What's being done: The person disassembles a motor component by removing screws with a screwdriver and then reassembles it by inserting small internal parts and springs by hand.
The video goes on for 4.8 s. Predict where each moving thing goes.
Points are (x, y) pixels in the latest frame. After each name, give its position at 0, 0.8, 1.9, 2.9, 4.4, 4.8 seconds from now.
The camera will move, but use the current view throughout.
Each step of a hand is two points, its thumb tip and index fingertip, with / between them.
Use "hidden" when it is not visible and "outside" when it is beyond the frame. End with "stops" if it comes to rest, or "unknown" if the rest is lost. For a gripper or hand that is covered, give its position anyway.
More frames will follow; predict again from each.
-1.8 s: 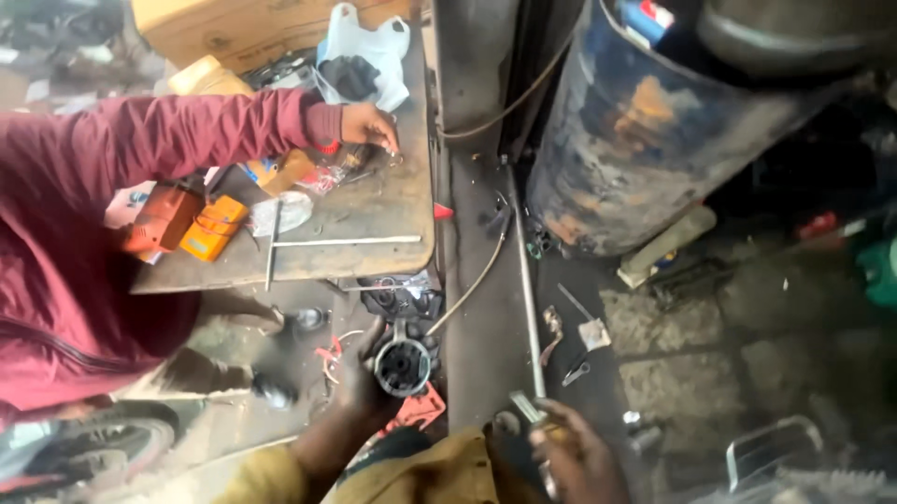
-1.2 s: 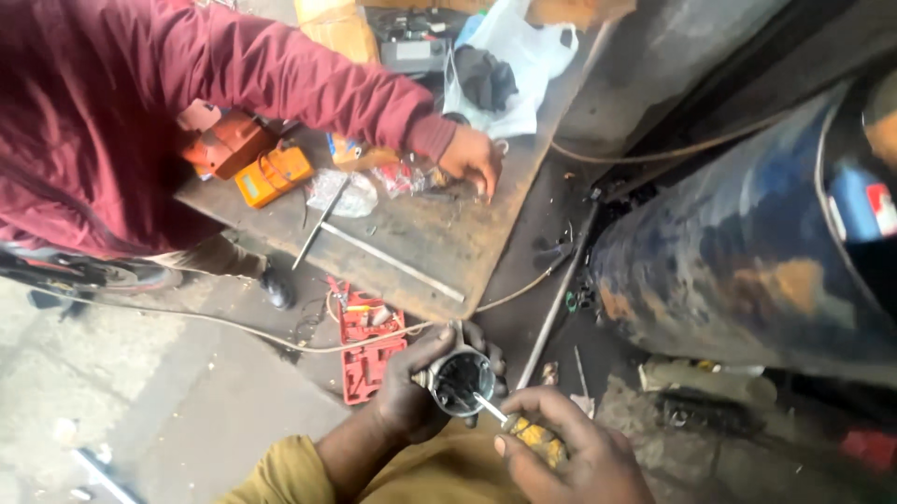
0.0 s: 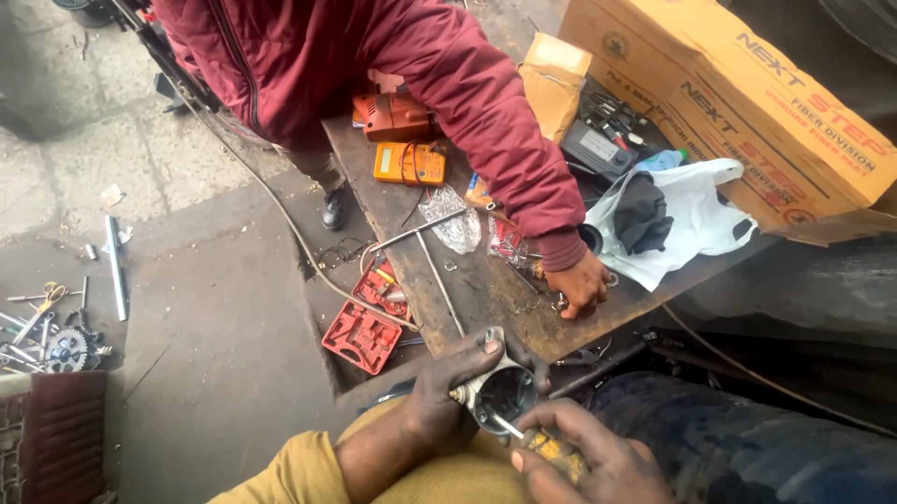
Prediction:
round metal motor end housing: (502, 396) (505, 446) (493, 450) (495, 415) (491, 385) (501, 386)
stubby yellow-handled screwdriver: (544, 447) (552, 499) (535, 500) (553, 454) (514, 388) (509, 383)
left hand: (490, 340)/(521, 353) (498, 414)/(529, 408) (477, 391)/(513, 402) (471, 349)/(511, 366) (488, 330)/(520, 360) (492, 330)/(530, 355)
right hand: (521, 462)/(523, 431) (524, 503)/(529, 467) outside/(522, 461) (565, 471)/(561, 444) (531, 417)/(521, 370) (527, 418)/(509, 363)

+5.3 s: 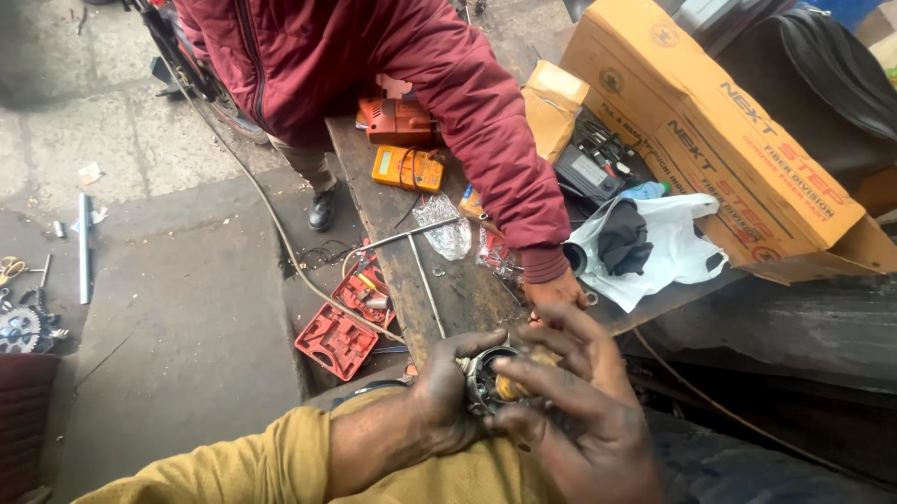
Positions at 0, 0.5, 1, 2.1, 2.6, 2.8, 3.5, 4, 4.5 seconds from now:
round metal motor end housing: (495, 379) (491, 364) (497, 364) (498, 349) (497, 346) (489, 343) (442, 335) (469, 341) (467, 355)
stubby yellow-handled screwdriver: (517, 379) (505, 368) (514, 367) (519, 352) (519, 342) (534, 320) (494, 330) (487, 321) (487, 321)
left hand: (493, 331)/(525, 351) (494, 319)/(519, 343) (497, 318)/(522, 340) (497, 306)/(520, 329) (495, 306)/(519, 327) (484, 303)/(507, 320) (436, 302)/(457, 313) (465, 310)/(481, 320) (469, 323)/(482, 334)
right hand: (509, 426)/(499, 374) (506, 390)/(506, 349) (523, 390)/(518, 340) (534, 365)/(516, 323) (529, 354)/(516, 317) (538, 339)/(536, 306) (486, 359)/(484, 345) (475, 346)/(479, 336) (475, 361)/(476, 352)

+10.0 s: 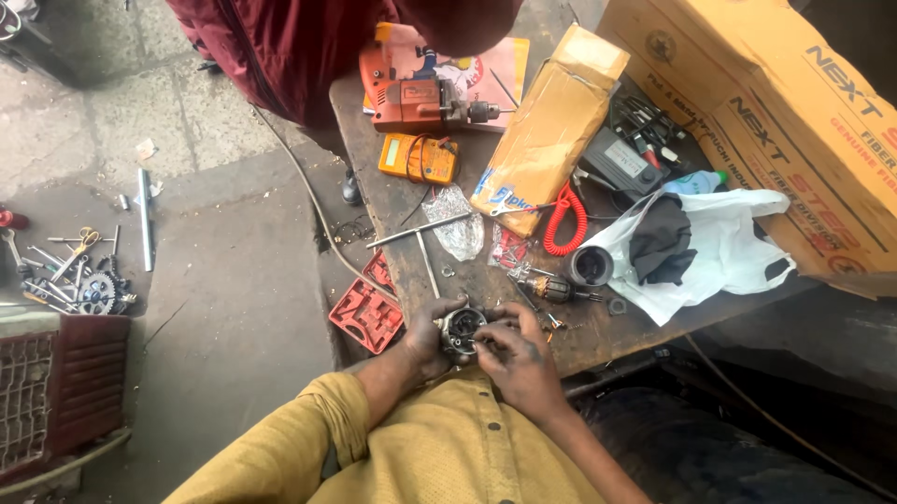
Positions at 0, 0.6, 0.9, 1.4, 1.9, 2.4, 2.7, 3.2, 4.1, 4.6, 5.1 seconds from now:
round metal motor end housing: (464, 330) (453, 335) (453, 336) (453, 342) (452, 345) (447, 332) (453, 336) (455, 339) (460, 347) (462, 344) (465, 352)
left hand: (459, 297)/(480, 311) (451, 298)/(470, 312) (449, 300)/(468, 312) (454, 307)/(472, 319) (460, 312)/(471, 331) (447, 300)/(468, 317) (453, 299)/(469, 315) (456, 302)/(472, 319) (462, 311)/(478, 328) (461, 308)/(480, 324) (468, 315)/(484, 331)
right hand: (478, 349)/(479, 335) (536, 347)/(534, 337) (530, 350)/(522, 336) (468, 342)/(466, 331) (470, 351)/(473, 346) (527, 330)/(527, 323) (558, 321)/(564, 315) (495, 349)/(493, 339) (468, 366)/(469, 357) (469, 362)/(472, 345) (476, 371)/(474, 353)

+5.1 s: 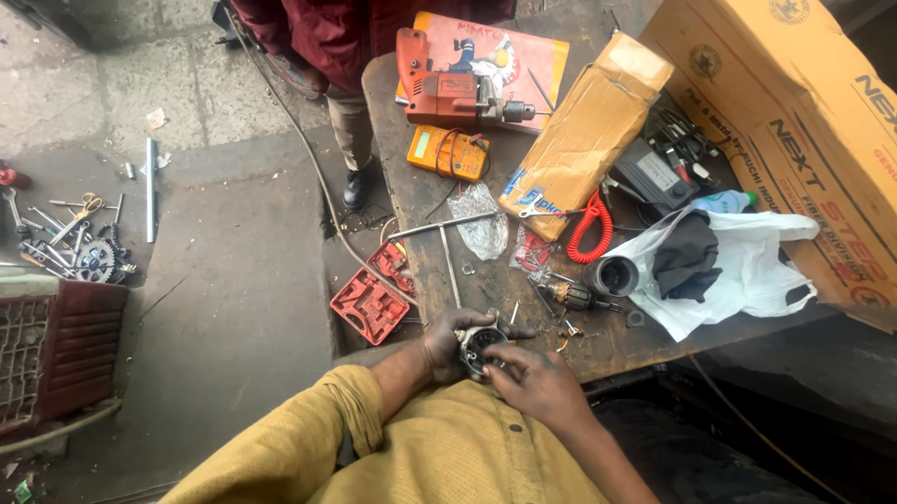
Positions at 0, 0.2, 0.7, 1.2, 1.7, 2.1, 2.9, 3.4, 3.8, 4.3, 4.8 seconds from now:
round metal motor end housing: (484, 351) (485, 352) (486, 350) (485, 350) (484, 343) (482, 339) (478, 332) (460, 327) (456, 329) (459, 330) (451, 332)
small black brush holder: hidden hidden hidden hidden (486, 343) (484, 340) (501, 333) (513, 313) (520, 307) (524, 321) (499, 290)
left hand: (489, 315)/(503, 332) (489, 317)/(505, 335) (490, 314)/(506, 334) (490, 315)/(506, 334) (488, 309)/(502, 323) (488, 307)/(504, 321) (474, 297)/(492, 310) (459, 292)/(488, 305) (452, 294)/(478, 307) (454, 293)/(479, 309) (451, 296)/(470, 310)
right hand: (492, 371)/(491, 353) (491, 375)/(490, 354) (491, 379)/(488, 354) (495, 380)/(491, 357) (495, 373)/(496, 358) (498, 371)/(497, 357) (506, 369)/(507, 362) (521, 343)/(523, 331) (528, 336)/(528, 324) (542, 345)/(542, 331) (515, 316)/(512, 300)

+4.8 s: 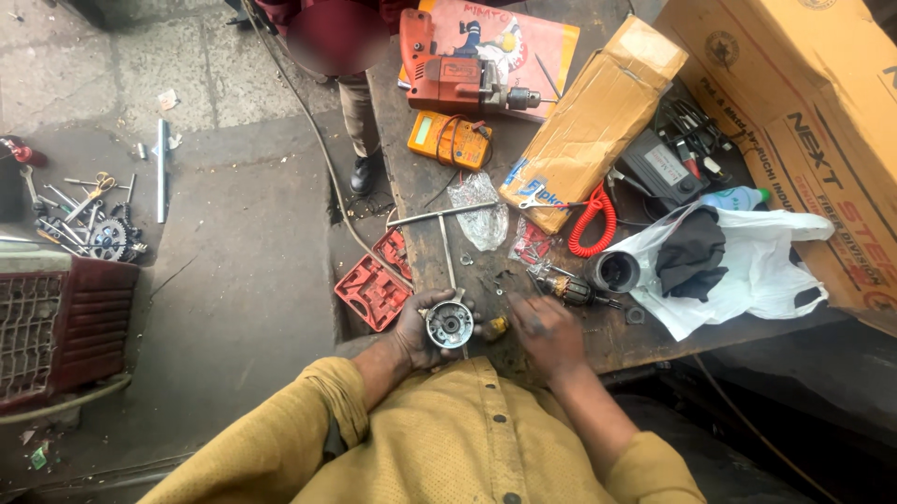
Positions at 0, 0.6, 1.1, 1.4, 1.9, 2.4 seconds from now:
round metal motor end housing: (448, 325) (454, 327) (438, 333) (437, 333) (399, 398) (246, 419)
left hand: (450, 289)/(469, 304) (452, 290)/(472, 303) (433, 304)/(453, 313) (430, 305)/(451, 313) (399, 357)/(418, 368) (232, 386)/(256, 385)
right hand: (514, 311)/(512, 295) (529, 301)/(524, 292) (509, 285)/(500, 278) (513, 283)/(508, 273) (537, 380)/(538, 371) (431, 401)/(427, 391)

